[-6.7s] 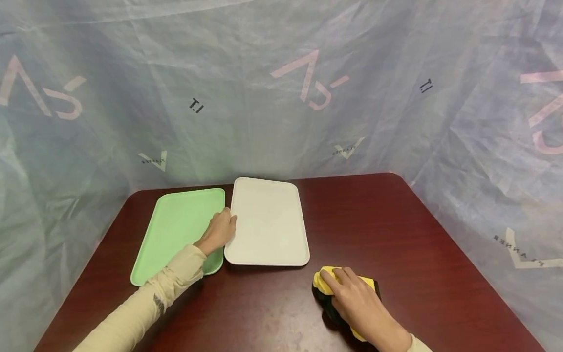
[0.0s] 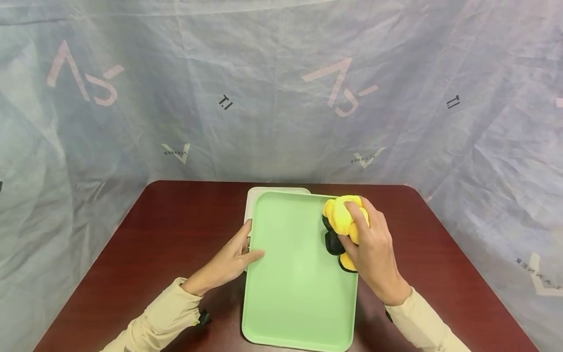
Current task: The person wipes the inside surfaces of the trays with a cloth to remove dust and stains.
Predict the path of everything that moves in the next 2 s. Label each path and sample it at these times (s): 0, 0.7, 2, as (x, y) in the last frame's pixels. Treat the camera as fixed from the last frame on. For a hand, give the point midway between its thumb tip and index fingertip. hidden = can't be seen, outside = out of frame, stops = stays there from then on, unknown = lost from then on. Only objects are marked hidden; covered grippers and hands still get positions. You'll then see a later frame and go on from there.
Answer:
yellow and black cleaning cloth: (346, 229) (328, 226) hidden
right hand: (343, 219) (321, 218) unknown

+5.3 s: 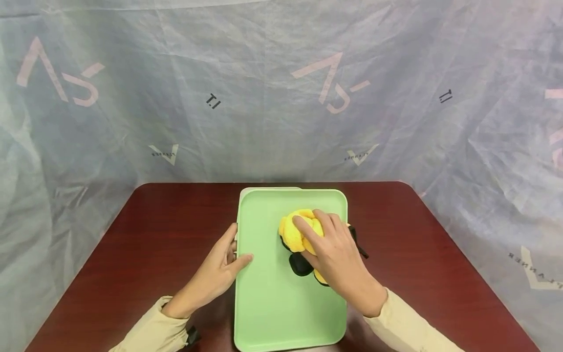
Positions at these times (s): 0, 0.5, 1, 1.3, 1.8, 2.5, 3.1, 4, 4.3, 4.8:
yellow and black cleaning cloth: (311, 242) (272, 238) (265, 240) (263, 243) (268, 248) (318, 246) (332, 244) (330, 262) (319, 260) (278, 258)
right hand: (298, 234) (255, 230) (249, 231) (249, 235) (252, 241) (304, 241) (325, 237) (325, 253) (304, 255) (261, 259)

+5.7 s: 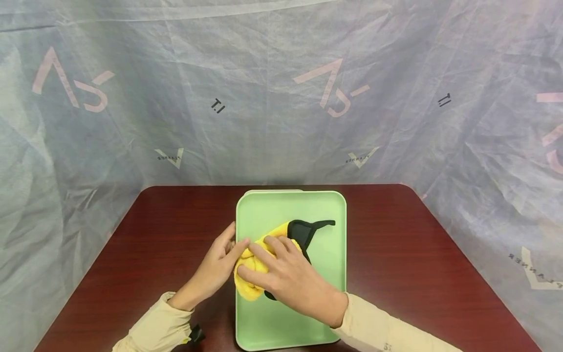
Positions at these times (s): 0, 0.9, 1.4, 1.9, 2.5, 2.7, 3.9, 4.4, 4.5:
light green rectangular tray: (291, 269) (290, 268) (287, 269) (287, 270) (285, 271) (283, 272) stops
yellow and black cleaning cloth: (270, 261) (307, 261) (339, 255) (338, 258) (332, 268) (329, 268) (259, 276) (259, 284) (260, 286)
left hand: (253, 230) (250, 233) (246, 233) (247, 235) (244, 236) stops
right hand: (257, 265) (291, 262) (328, 249) (330, 253) (323, 264) (319, 265) (246, 271) (246, 281) (247, 283)

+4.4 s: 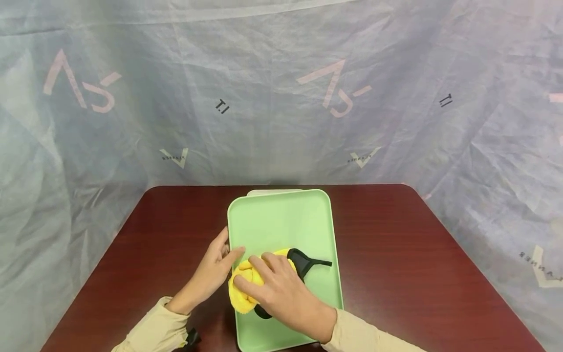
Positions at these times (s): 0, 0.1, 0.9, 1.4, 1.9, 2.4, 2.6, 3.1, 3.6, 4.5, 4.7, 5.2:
yellow and black cleaning cloth: (264, 281) (265, 283) (320, 276) (335, 273) (334, 280) (302, 288) (286, 285) (273, 286) (273, 295) (315, 292) (324, 291) (339, 282)
right hand: (251, 278) (253, 280) (307, 273) (324, 266) (322, 273) (289, 283) (273, 280) (261, 279) (256, 289) (302, 285) (313, 287) (328, 275)

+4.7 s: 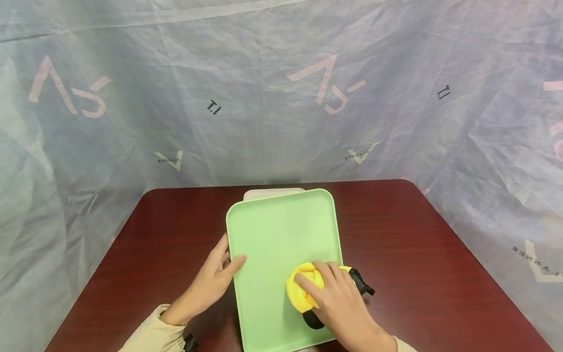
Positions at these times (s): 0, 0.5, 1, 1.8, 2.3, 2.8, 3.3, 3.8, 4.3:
light green rectangular tray: (287, 270) (284, 268) (283, 268) (285, 268) (281, 266) (276, 268) (275, 268) (279, 267) hidden
yellow and black cleaning cloth: (318, 291) (333, 282) (333, 287) (314, 304) (271, 307) (264, 311) (268, 315) (304, 302) hidden
right hand: (307, 288) (323, 276) (322, 284) (302, 299) (259, 298) (249, 304) (253, 310) (293, 297) unknown

